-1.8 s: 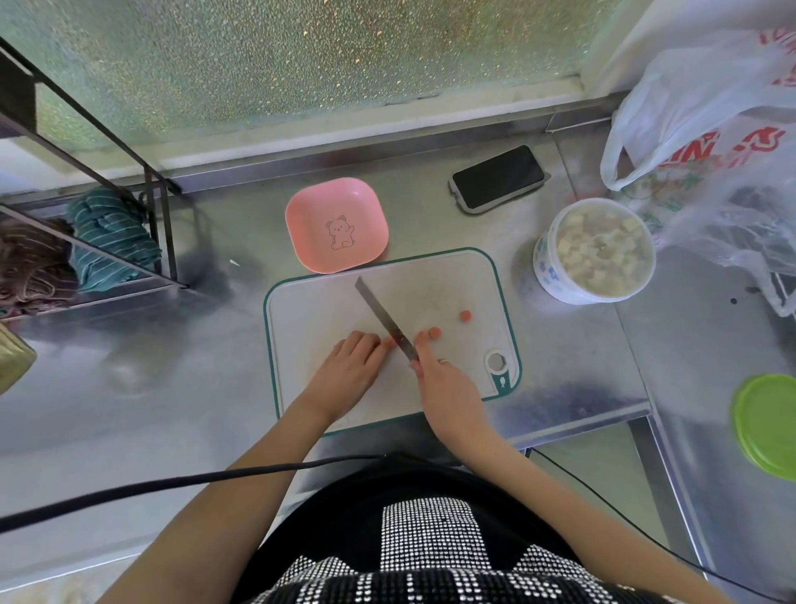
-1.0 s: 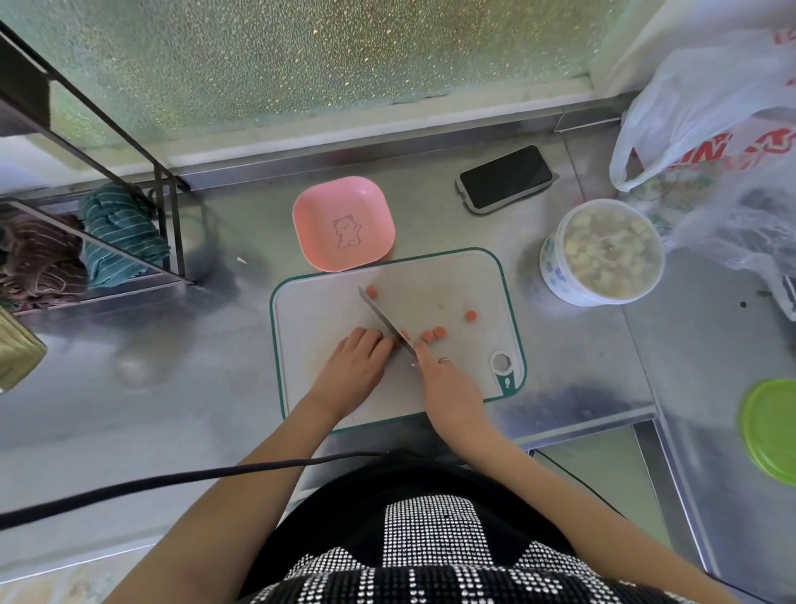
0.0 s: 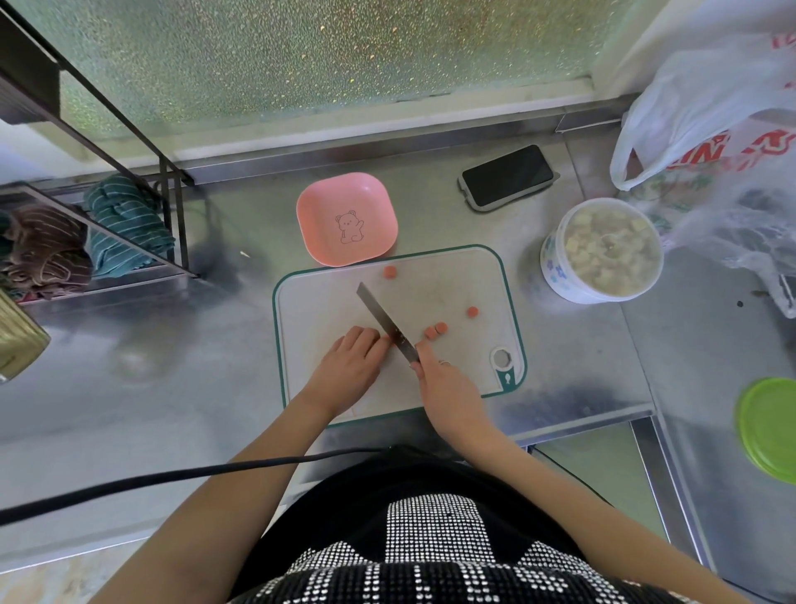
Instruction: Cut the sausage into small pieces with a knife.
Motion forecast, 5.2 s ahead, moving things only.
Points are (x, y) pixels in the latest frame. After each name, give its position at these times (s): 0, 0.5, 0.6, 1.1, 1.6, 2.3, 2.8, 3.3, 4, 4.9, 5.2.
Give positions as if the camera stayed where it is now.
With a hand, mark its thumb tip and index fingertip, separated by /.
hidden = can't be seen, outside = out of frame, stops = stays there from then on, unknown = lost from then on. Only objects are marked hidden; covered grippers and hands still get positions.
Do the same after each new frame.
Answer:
cleaver with black handle: (396, 334) (393, 335) (402, 331) (401, 323) (391, 333) (399, 322) (388, 331) (385, 335) (377, 332) (400, 326) (380, 333)
pink sausage pieces: (387, 341) (386, 340) (386, 339) (385, 335) (385, 337) (380, 340) (377, 342) (375, 339) (367, 343) stops
left hand: (369, 368)/(383, 338) (370, 366)/(382, 339) (370, 364)/(380, 341) (368, 362)/(381, 335) (370, 360)/(382, 337) (364, 358)/(377, 332) (361, 364)/(371, 344) (363, 361)/(372, 342) (348, 371)/(362, 349) (355, 365)/(363, 350) (356, 368)/(363, 349)
right hand: (412, 361)/(415, 337) (414, 359)/(411, 331) (420, 356)/(422, 322) (415, 348)/(423, 325) (412, 358)/(408, 326) (412, 347)/(415, 326) (404, 356)/(408, 334) (406, 356)/(403, 331) (395, 353)/(395, 332) (414, 349)/(415, 327) (396, 355)/(397, 339)

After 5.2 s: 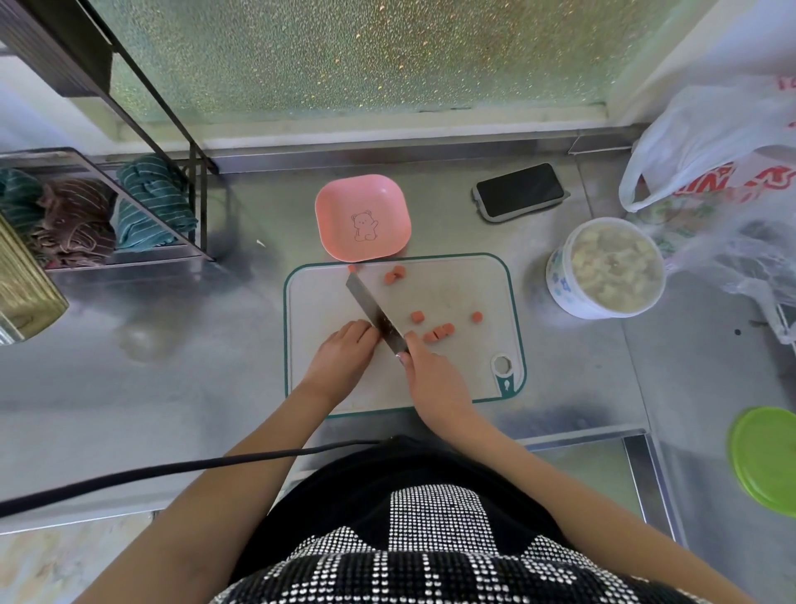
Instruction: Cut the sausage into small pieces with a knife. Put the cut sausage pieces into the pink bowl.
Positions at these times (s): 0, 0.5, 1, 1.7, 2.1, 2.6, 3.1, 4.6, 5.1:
cleaver with black handle: (387, 329) (385, 339) (392, 335) (446, 346) (444, 349) (479, 328) (508, 330) (443, 347) (426, 279)
pink sausage pieces: (374, 335) (375, 335) (374, 331) (407, 323) (430, 329) (430, 329) (430, 329) (430, 323) (411, 257)
left hand: (359, 362)/(368, 344) (365, 360)/(370, 345) (363, 351)/(367, 340) (409, 324)/(416, 311) (387, 309)/(390, 304) (341, 286)/(340, 280) (367, 324)/(372, 321) (426, 328)/(422, 299) (410, 248)/(401, 224)
right hand: (401, 350)/(402, 336) (398, 358)/(402, 339) (412, 354)/(411, 330) (437, 365)/(439, 315) (439, 361)/(444, 322) (490, 349)/(498, 339) (514, 338)/(513, 357) (445, 351)/(434, 352) (429, 281)/(414, 287)

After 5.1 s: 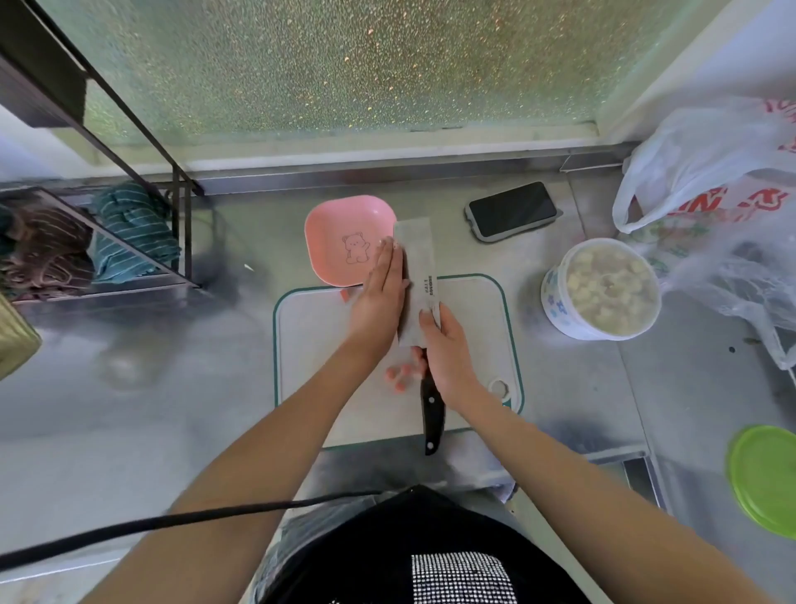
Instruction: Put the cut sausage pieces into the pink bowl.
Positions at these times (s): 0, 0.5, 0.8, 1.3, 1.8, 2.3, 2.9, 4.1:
cleaver with black handle: (420, 306) (387, 255) (395, 249) (451, 284) (456, 327) (459, 363) (433, 384) (398, 270)
pink sausage pieces: (405, 286) (366, 244) (356, 237) stops
left hand: (404, 274)/(394, 248) (358, 247)/(346, 210) (325, 259)/(322, 232) (369, 316)/(360, 295) (391, 376)/(406, 324) (427, 388)/(416, 353) (411, 368)/(403, 350) (389, 242)/(380, 213)
right hand: (423, 308)/(409, 315) (390, 252)/(383, 261) (402, 255)/(407, 273) (446, 286)/(453, 304) (455, 330)/(468, 349) (459, 365)/(465, 382) (440, 388)/(437, 401) (398, 269)/(384, 273)

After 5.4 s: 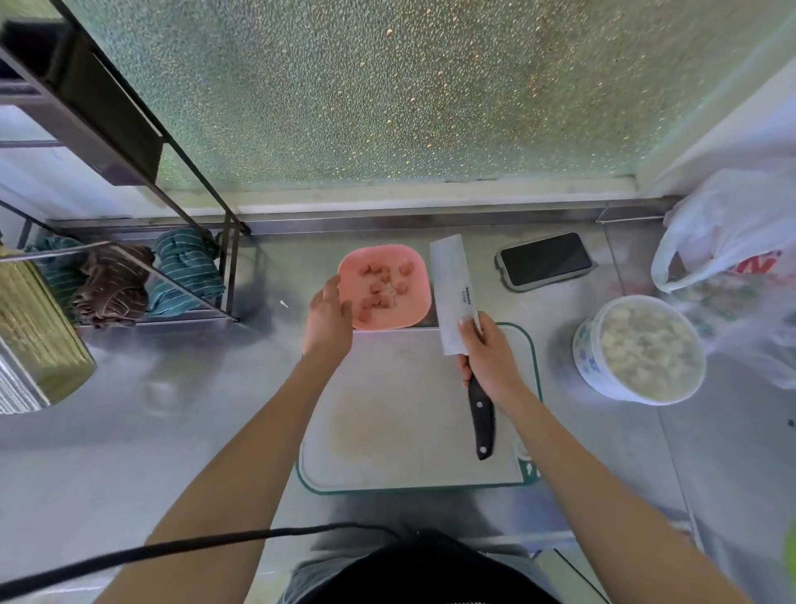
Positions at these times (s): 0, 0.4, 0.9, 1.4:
cleaver with black handle: (460, 318) (468, 359) (446, 407) (431, 419)
left hand: (342, 302)/(337, 278) (340, 378)/(308, 353) (310, 399)/(290, 361) (338, 478)/(379, 423)
right hand: (462, 319)/(462, 336) (490, 374)/(475, 353) (454, 430)/(470, 374) (435, 440)/(446, 373)

